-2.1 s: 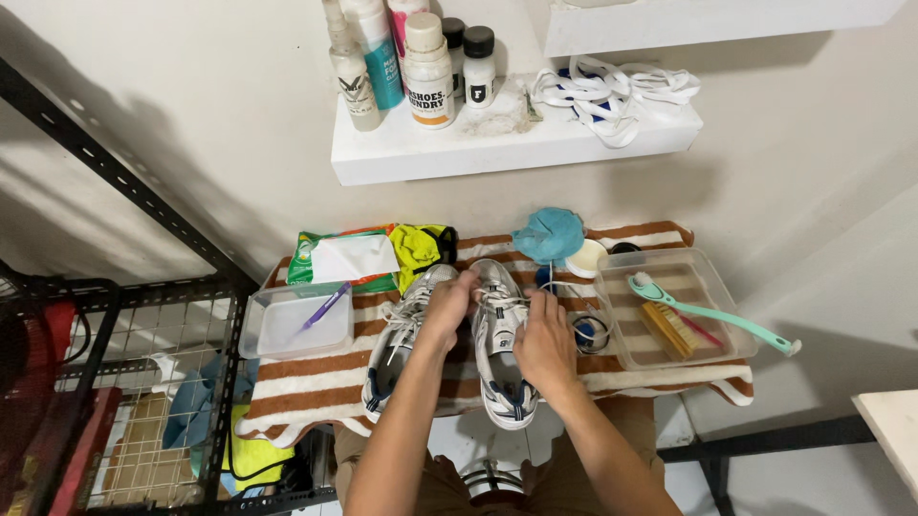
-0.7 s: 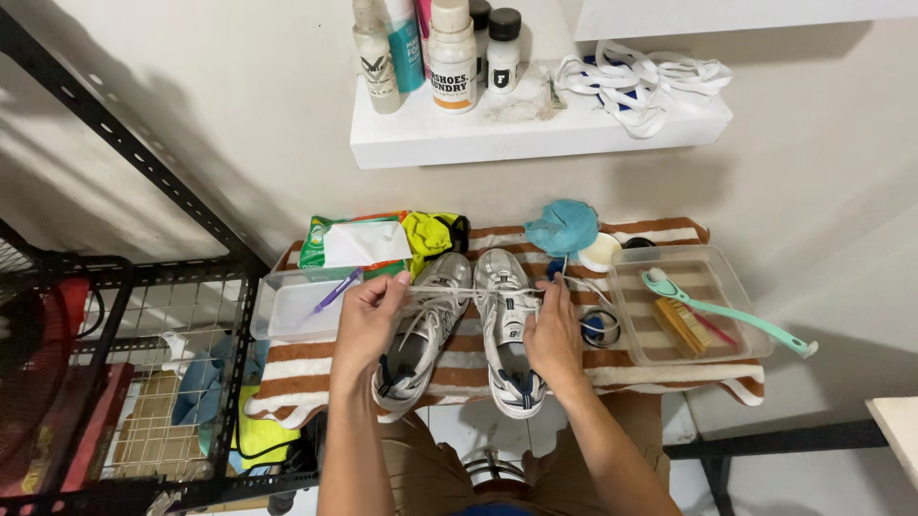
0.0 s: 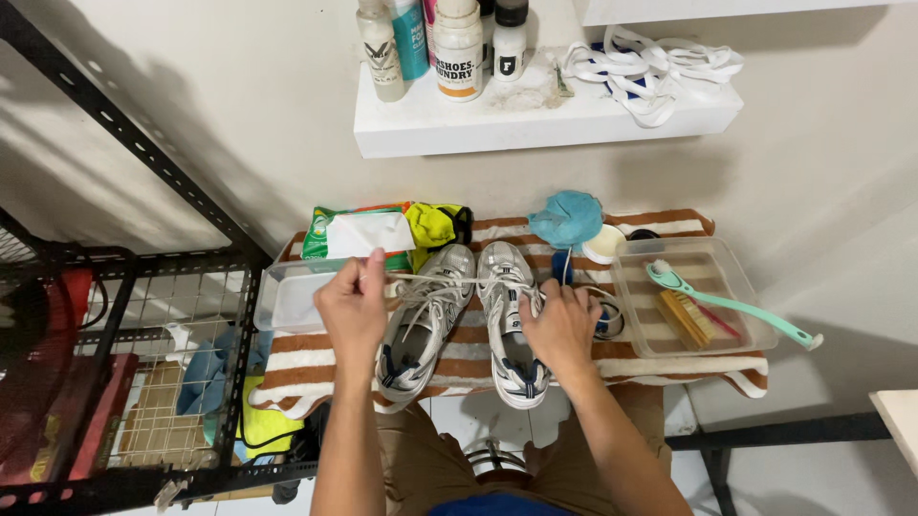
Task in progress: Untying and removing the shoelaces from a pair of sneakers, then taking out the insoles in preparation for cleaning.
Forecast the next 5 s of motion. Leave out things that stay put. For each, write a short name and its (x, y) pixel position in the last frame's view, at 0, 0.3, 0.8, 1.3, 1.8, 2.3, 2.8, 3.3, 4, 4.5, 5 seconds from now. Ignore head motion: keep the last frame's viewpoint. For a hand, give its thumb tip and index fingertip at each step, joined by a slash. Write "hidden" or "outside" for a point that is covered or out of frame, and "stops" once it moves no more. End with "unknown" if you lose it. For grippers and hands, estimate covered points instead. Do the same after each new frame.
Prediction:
white shoelace: (466, 282) (512, 332) (511, 300) (510, 289) (519, 279) (562, 251) (538, 283) (547, 266) (520, 294) stops
left hand: (379, 253)/(370, 297) (530, 468)/(523, 464) (492, 288)/(488, 278) (509, 290)/(490, 264) (495, 291)/(490, 272) (507, 292)/(501, 270) (502, 296)/(492, 271) (504, 297)/(492, 271) (513, 285)/(506, 281) (505, 273)/(506, 274) (506, 289)/(508, 281)
right hand: (524, 301)/(541, 296) (524, 337)/(538, 357) (512, 288)/(512, 286) (520, 271)/(512, 280) (526, 252)/(536, 266) (629, 176)/(625, 198) (549, 289)/(543, 271) (573, 210)/(556, 208) (521, 276)/(533, 286) (512, 303)/(533, 305) (514, 301)/(528, 301)

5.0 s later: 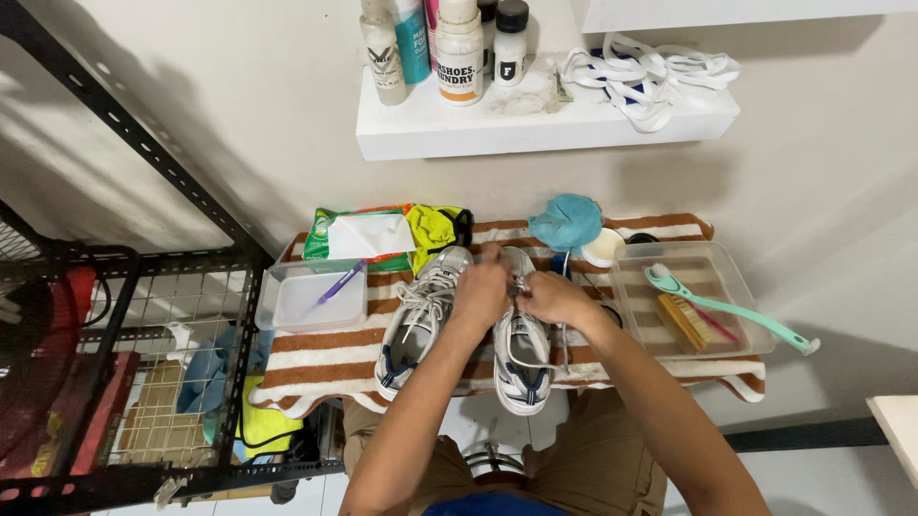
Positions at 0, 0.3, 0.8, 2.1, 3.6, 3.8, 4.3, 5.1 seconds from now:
white shoelace: (518, 298) (518, 296) (497, 276) (489, 310) (520, 315) (521, 316) (521, 313) (524, 305)
left hand: (508, 294)/(510, 285) (510, 283)/(505, 286) (482, 229)/(479, 269) (456, 353)/(461, 370) (511, 347)/(498, 308) (501, 337)/(504, 297) (502, 287)/(506, 276) (510, 281)/(507, 273)
right hand: (516, 305)/(530, 305) (512, 306)/(526, 306) (515, 297)/(528, 304) (527, 269)/(536, 296) (529, 347)/(540, 309) (530, 330)/(533, 308) (535, 274)/(530, 265) (520, 270)/(524, 281)

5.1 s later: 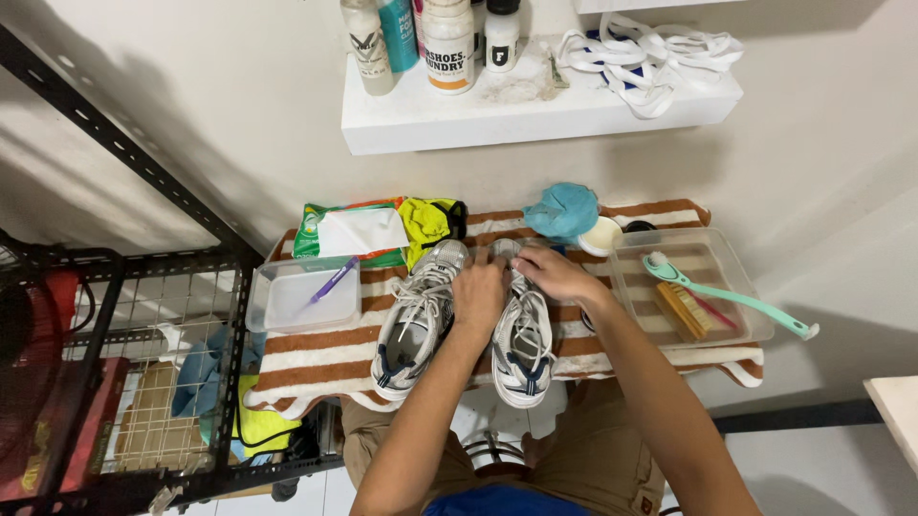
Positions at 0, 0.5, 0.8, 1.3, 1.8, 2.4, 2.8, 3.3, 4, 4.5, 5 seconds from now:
white shoelace: (522, 298) (520, 286) (518, 286) (520, 285) (561, 240) (541, 276) (536, 271) (543, 267) (497, 266) (475, 257) (456, 237)
left hand: (507, 273)/(503, 265) (505, 276)/(507, 273) (495, 262)/(504, 259) (502, 277)/(506, 274) (497, 274)/(494, 276) (502, 283)/(500, 278) (503, 275)/(499, 275) (500, 278)/(497, 279) (479, 247)/(484, 255) (452, 239)/(445, 255) (400, 259)/(427, 206)
right hand: (518, 262)/(522, 273) (516, 270)/(524, 267) (513, 274)/(519, 268) (520, 260)/(529, 264) (653, 181)/(649, 197) (542, 282)/(533, 270) (538, 266)/(543, 261) (555, 246)/(550, 242) (516, 283)/(525, 274) stops

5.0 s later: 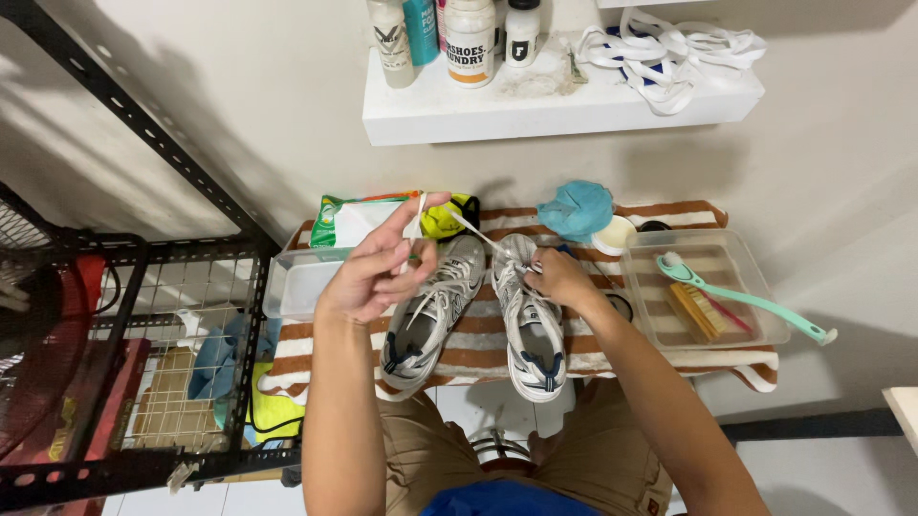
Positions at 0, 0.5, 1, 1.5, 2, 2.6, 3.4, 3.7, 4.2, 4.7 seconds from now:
white shoelace: (466, 226) (494, 257) (461, 227) (574, 233) (568, 214) (557, 256) (570, 242) (528, 257) (526, 256) (573, 218)
left hand: (411, 247)/(439, 197) (499, 275)/(493, 256) (423, 195)/(439, 207) (511, 261)/(500, 257) (555, 280)/(553, 242) (528, 242)/(533, 245) (522, 269)/(517, 237) (519, 275)/(511, 236) stops
right hand: (525, 278)/(531, 269) (521, 278)/(528, 271) (523, 278)/(530, 273) (603, 204)/(601, 213) (575, 189)/(572, 200) (538, 258)/(536, 235) (565, 220)/(560, 215) (528, 260)/(530, 262) (531, 266)/(528, 259) (596, 199)/(584, 198)

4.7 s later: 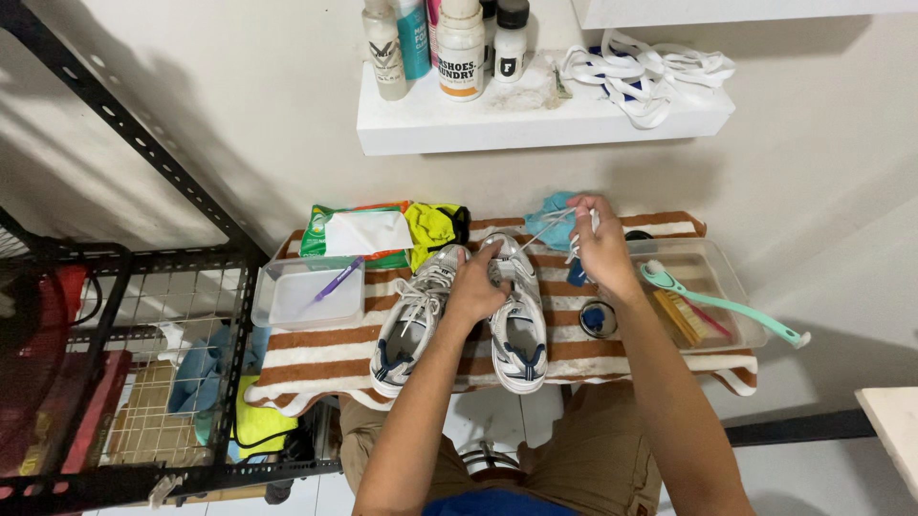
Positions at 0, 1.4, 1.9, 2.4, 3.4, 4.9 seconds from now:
white shoelace: (562, 226) (535, 275) (651, 190) (643, 226) stops
left hand: (506, 284)/(501, 243) (524, 290)/(532, 276) (534, 303)/(525, 276) (511, 323)/(513, 296) (488, 301)/(495, 269) (492, 305)/(487, 278)
right hand: (584, 208)/(572, 208) (522, 313)/(510, 235) (664, 165)/(655, 185) (642, 207)/(658, 197) (520, 333)/(519, 292) (510, 329)/(495, 303)

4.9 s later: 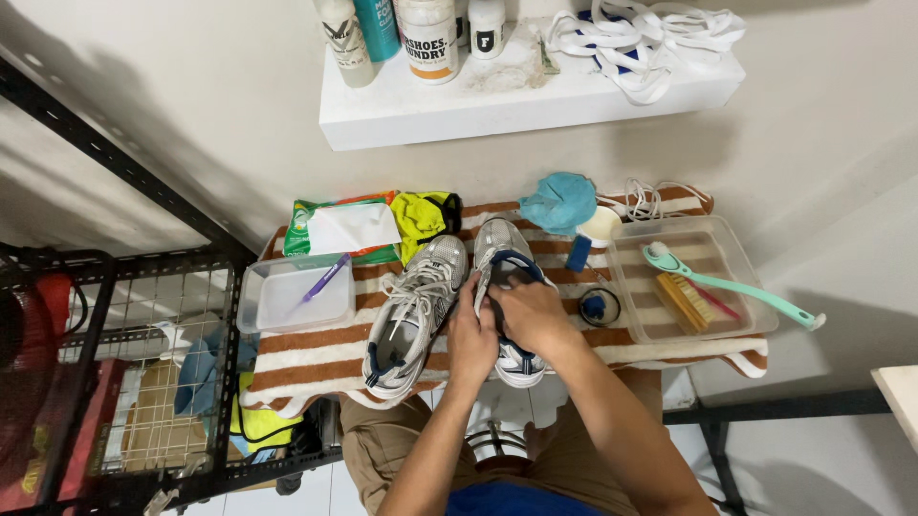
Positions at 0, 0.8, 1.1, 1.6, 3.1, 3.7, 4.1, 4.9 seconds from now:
white and silver sneaker: (508, 294) (508, 294) (512, 296) (507, 299) (520, 262) stops
white and silver sneaker: (413, 317) (413, 317) (413, 317) (408, 321) (459, 319) stops
white shoelace: (419, 290) (419, 290) (419, 290) (419, 290) (479, 286) (483, 279) (485, 276) (466, 290)
left hand: (485, 301)/(479, 271) (496, 314)/(483, 284) (407, 310)/(412, 278) (390, 323)/(390, 301) (477, 297)/(487, 291) (478, 297)/(487, 294) (469, 288)/(485, 289) (464, 284)/(476, 278)
right hand: (507, 322)/(490, 294) (508, 318)/(500, 294) (497, 298)/(509, 316) (511, 372)/(501, 356) (504, 268)/(499, 262) (533, 246)/(533, 236) (568, 231)/(573, 218) (487, 297)/(490, 297)

